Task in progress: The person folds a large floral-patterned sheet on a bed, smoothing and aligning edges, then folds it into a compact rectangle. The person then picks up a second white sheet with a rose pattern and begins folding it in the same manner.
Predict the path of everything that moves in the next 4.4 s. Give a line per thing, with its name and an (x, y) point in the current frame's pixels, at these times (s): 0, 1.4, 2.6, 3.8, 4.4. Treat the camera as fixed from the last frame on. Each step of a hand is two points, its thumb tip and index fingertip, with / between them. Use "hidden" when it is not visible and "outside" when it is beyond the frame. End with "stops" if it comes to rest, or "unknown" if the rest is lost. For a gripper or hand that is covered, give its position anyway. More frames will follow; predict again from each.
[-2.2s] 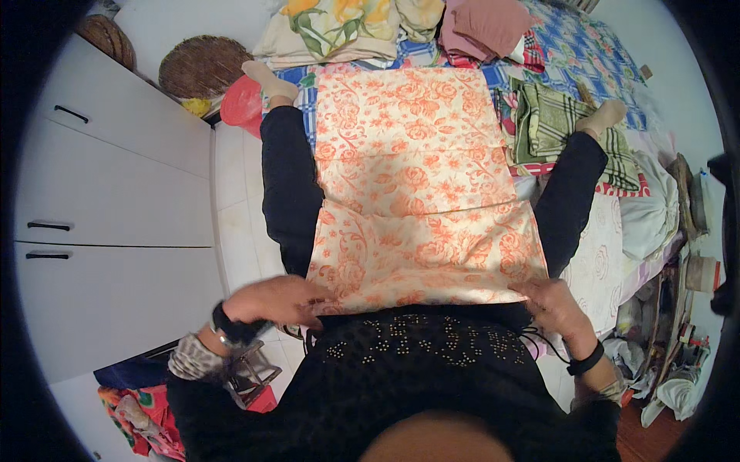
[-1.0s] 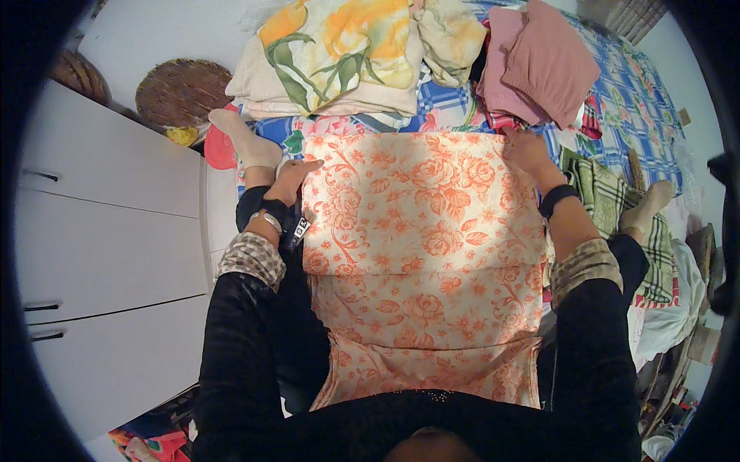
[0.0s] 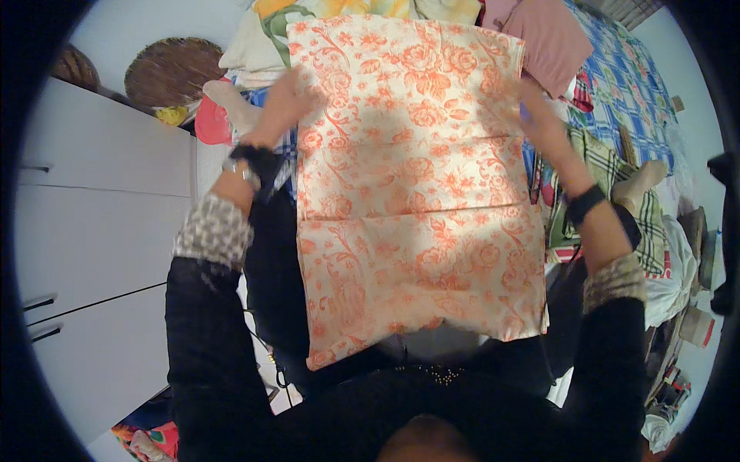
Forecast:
left hand: (320, 95)/(305, 72) (374, 253)/(358, 222) (453, 326)/(470, 305) (351, 238)/(345, 214) (325, 232)/(329, 220)
right hand: (510, 109)/(510, 85) (460, 243)/(472, 217) (482, 229)/(486, 199) (468, 231)/(470, 209) (518, 262)/(510, 238)

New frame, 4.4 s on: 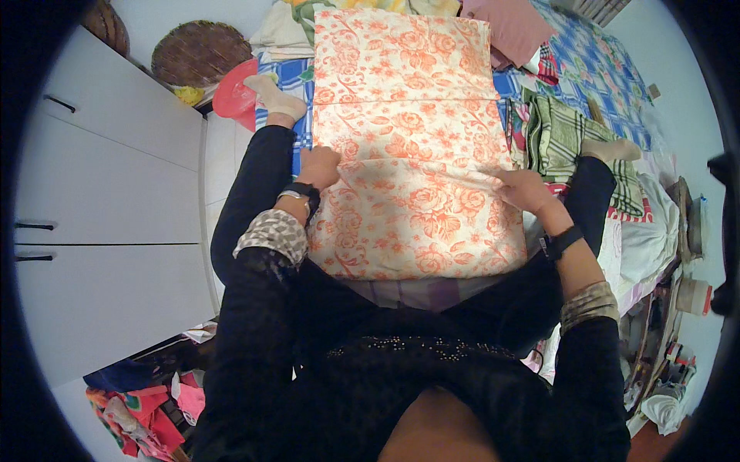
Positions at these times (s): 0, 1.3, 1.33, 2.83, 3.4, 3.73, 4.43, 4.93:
cream sheet with orange floral pattern: (410, 148) (409, 151) (409, 151) (412, 129) (409, 132) (409, 134) (412, 132) (414, 210)
left hand: (330, 174)/(334, 166) (331, 183)/(328, 183) (331, 183)/(328, 182) (320, 160)/(327, 149) (328, 150)/(317, 142) (330, 151)/(317, 140) (322, 150)/(322, 142) (218, 389)/(221, 371)
right hand: (499, 193)/(490, 173) (506, 188)/(508, 174) (507, 187)/(508, 174) (518, 174)/(511, 166) (484, 145)/(484, 127) (484, 142)/(481, 129) (538, 217)/(534, 201) (621, 360)/(622, 347)

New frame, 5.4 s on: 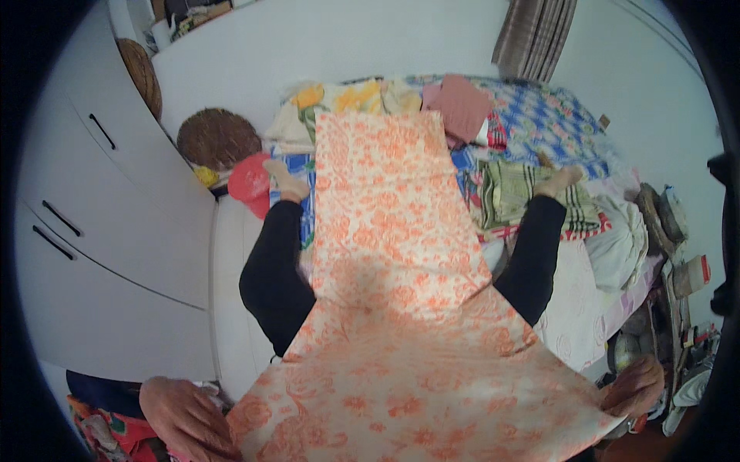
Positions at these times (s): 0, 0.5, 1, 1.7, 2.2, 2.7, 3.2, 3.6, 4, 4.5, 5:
cream sheet with orange floral pattern: (405, 300) (397, 344) (397, 326) (397, 326) (393, 337) (401, 335) (405, 340) (405, 325) (398, 246) (395, 235) (392, 234)
left hand: (202, 455)/(223, 459) (215, 384)/(237, 375) (283, 243)/(301, 231) (243, 348)/(279, 333) (261, 357)/(256, 343) (246, 424)/(253, 401) (204, 444)/(213, 440) (198, 417)/(220, 415) (272, 245)/(272, 222) (326, 251)/(326, 251) (325, 245)/(327, 243)
right hand: (628, 391)/(624, 375) (627, 387)/(617, 370) (564, 271)/(548, 263) (567, 374)/(546, 341) (530, 396)/(521, 387) (575, 363)/(566, 349) (621, 372)/(616, 352) (615, 338)/(607, 320) (549, 219)/(536, 208) (466, 225)/(466, 224) (461, 212)/(463, 213)

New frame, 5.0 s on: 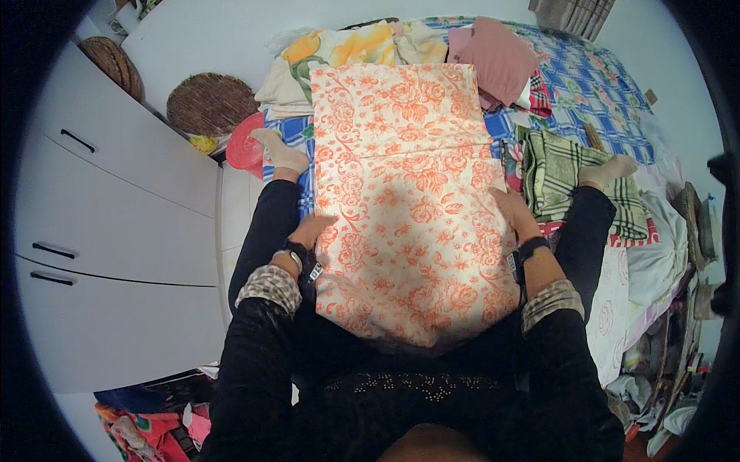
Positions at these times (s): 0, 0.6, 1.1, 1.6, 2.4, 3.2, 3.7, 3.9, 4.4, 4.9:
cream sheet with orange floral pattern: (410, 202) (406, 204) (410, 204) (410, 211) (409, 209) (411, 217) (412, 213) stops
left hand: (331, 225)/(333, 221) (324, 215)/(324, 216) (337, 245)/(343, 249) (349, 297)/(346, 299) (337, 323)/(339, 318) (375, 346)/(382, 333) (347, 327)/(348, 320) (335, 324)/(336, 317) (360, 325)/(359, 321) (382, 244)/(373, 219)
right hand: (493, 189)/(495, 188) (491, 177)/(487, 171) (493, 221)/(497, 223) (502, 296)/(507, 285) (523, 295)/(526, 295) (423, 339)/(425, 330) (485, 313)/(481, 298) (497, 297)/(497, 283) (424, 342)/(430, 343) (412, 251)/(413, 226)

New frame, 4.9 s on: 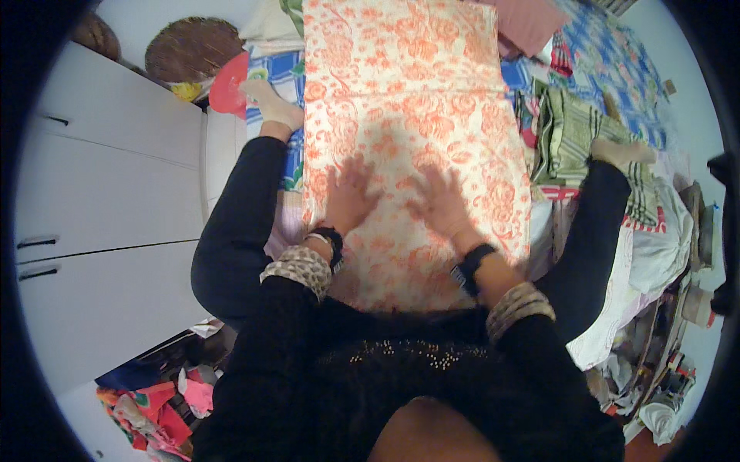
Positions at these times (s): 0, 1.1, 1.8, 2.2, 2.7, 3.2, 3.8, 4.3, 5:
cream sheet with orange floral pattern: (410, 156) (407, 141) (412, 157) (411, 156) (416, 146) (411, 121) (408, 138) (407, 137) (394, 142)
left hand: (379, 192)/(370, 164) (347, 136)/(332, 114) (396, 301)/(394, 296) (385, 287)/(383, 282) (347, 247)/(343, 243) (287, 162)/(287, 158) (287, 283)/(297, 274) (299, 293)/(306, 282) (319, 308)/(324, 301)
right hand: (413, 202)/(415, 175) (470, 126)/(478, 103) (436, 293)/(440, 287) (430, 291)/(431, 279) (493, 262)/(495, 251) (549, 173)/(545, 162) (565, 248)/(560, 241) (560, 244)/(556, 238) (332, 216)/(323, 205)

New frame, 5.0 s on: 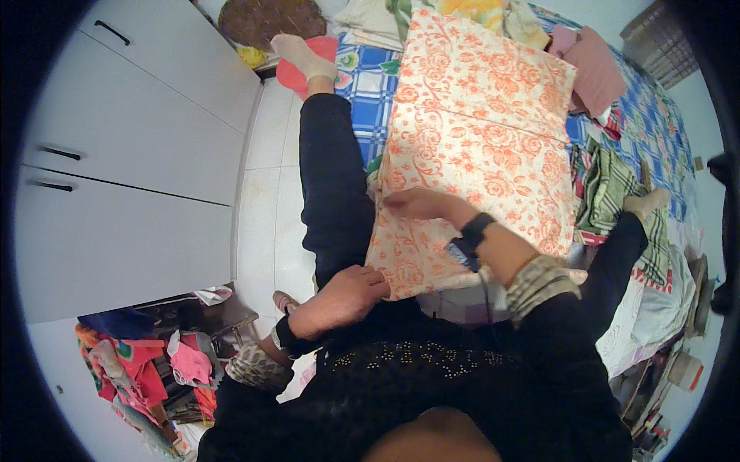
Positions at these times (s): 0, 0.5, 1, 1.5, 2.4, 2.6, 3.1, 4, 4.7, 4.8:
cream sheet with orange floral pattern: (476, 162) (475, 150) (494, 130) (484, 134) (482, 128) (485, 128) stops
left hand: (375, 298)/(381, 292) (385, 238)/(392, 227) (403, 101)/(404, 100) (398, 157)/(393, 149) (394, 167)/(388, 166) (386, 172)/(383, 167) (381, 163)/(376, 155) (378, 166)/(369, 162) (382, 169)/(372, 160) (388, 162)/(377, 145)
right hand: (396, 214)/(387, 202) (485, 232)/(476, 225) (592, 195)/(591, 189) (558, 188)/(555, 183) (554, 168)/(554, 169) (562, 196)/(554, 198) (557, 208)/(555, 205) (553, 219)/(553, 223) (558, 231)/(562, 233) (565, 228)/(572, 228)

